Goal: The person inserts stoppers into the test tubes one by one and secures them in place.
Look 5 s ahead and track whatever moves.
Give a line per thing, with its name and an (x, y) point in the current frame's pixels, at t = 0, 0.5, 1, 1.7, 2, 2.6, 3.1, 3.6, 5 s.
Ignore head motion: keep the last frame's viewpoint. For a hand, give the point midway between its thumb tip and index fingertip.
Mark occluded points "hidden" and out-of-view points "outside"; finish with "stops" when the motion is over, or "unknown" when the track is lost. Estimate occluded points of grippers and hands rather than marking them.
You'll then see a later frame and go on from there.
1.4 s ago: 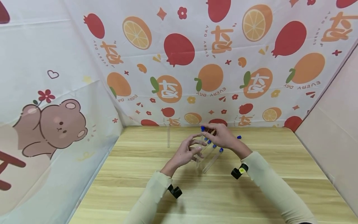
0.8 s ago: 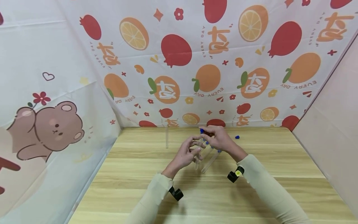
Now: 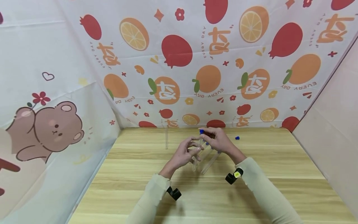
clear test tube: (197, 151) (196, 147) (194, 139) (189, 139) (189, 141) (190, 145) (191, 146) stops
blue stopper: (201, 132) (202, 127) (204, 124) (199, 125) (200, 129) (200, 133) (201, 135) stops
left hand: (192, 144) (188, 144) (179, 149) (174, 148) (174, 147) (175, 150) (176, 151) (176, 150) (161, 134)
right hand: (190, 133) (191, 129) (194, 125) (193, 128) (195, 131) (195, 134) (195, 136) (196, 135) (229, 125)

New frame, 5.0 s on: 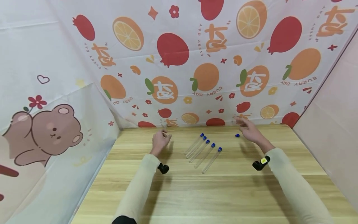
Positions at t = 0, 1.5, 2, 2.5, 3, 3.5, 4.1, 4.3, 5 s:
clear test tube: hidden (165, 137) (165, 138) (161, 138) (170, 140) (176, 144) (179, 149) stops
left hand: (160, 134) (157, 137) (154, 134) (152, 134) (161, 134) (167, 136) (171, 138) stops
right hand: (229, 123) (242, 144) (242, 142) (241, 139) (235, 136) (231, 135) (229, 139) (229, 139) (230, 133)

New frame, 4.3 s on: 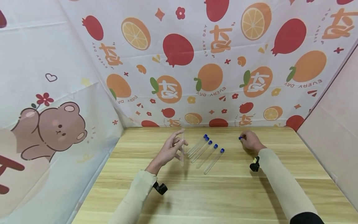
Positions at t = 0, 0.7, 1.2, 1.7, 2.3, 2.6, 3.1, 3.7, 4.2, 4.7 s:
clear test tube: (182, 147) (183, 148) (185, 149) (186, 152) (187, 154) (190, 154) (193, 154) (195, 153) stops
blue stopper: (241, 138) (241, 132) (236, 125) (225, 118) (216, 118) (213, 118) (208, 121) (204, 127) (202, 130) (202, 131)
left hand: (175, 135) (177, 136) (180, 137) (183, 139) (185, 141) (187, 141) (190, 142) stops
right hand: (232, 139) (233, 133) (226, 123) (216, 118) (207, 118) (204, 117) (200, 120) (195, 125) (193, 128) (193, 130)

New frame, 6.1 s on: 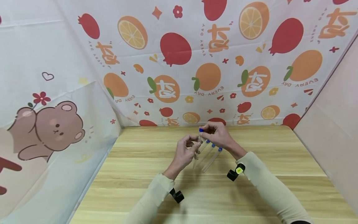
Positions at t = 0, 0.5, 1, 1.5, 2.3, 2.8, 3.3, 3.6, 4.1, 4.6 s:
clear test tube: (197, 149) (198, 147) (199, 134) (194, 132) (186, 132) (185, 137) (186, 140) (186, 141) (188, 142) (189, 143)
blue stopper: (201, 130) (203, 128) (208, 117) (204, 115) (197, 118) (196, 125) (197, 129) (197, 130) (198, 132) (199, 133)
left hand: (191, 142) (192, 138) (186, 143) (179, 144) (171, 141) (170, 143) (170, 145) (170, 146) stops
right hand: (191, 134) (193, 131) (197, 119) (194, 116) (191, 120) (191, 127) (192, 130) (192, 130) (192, 132) (195, 131)

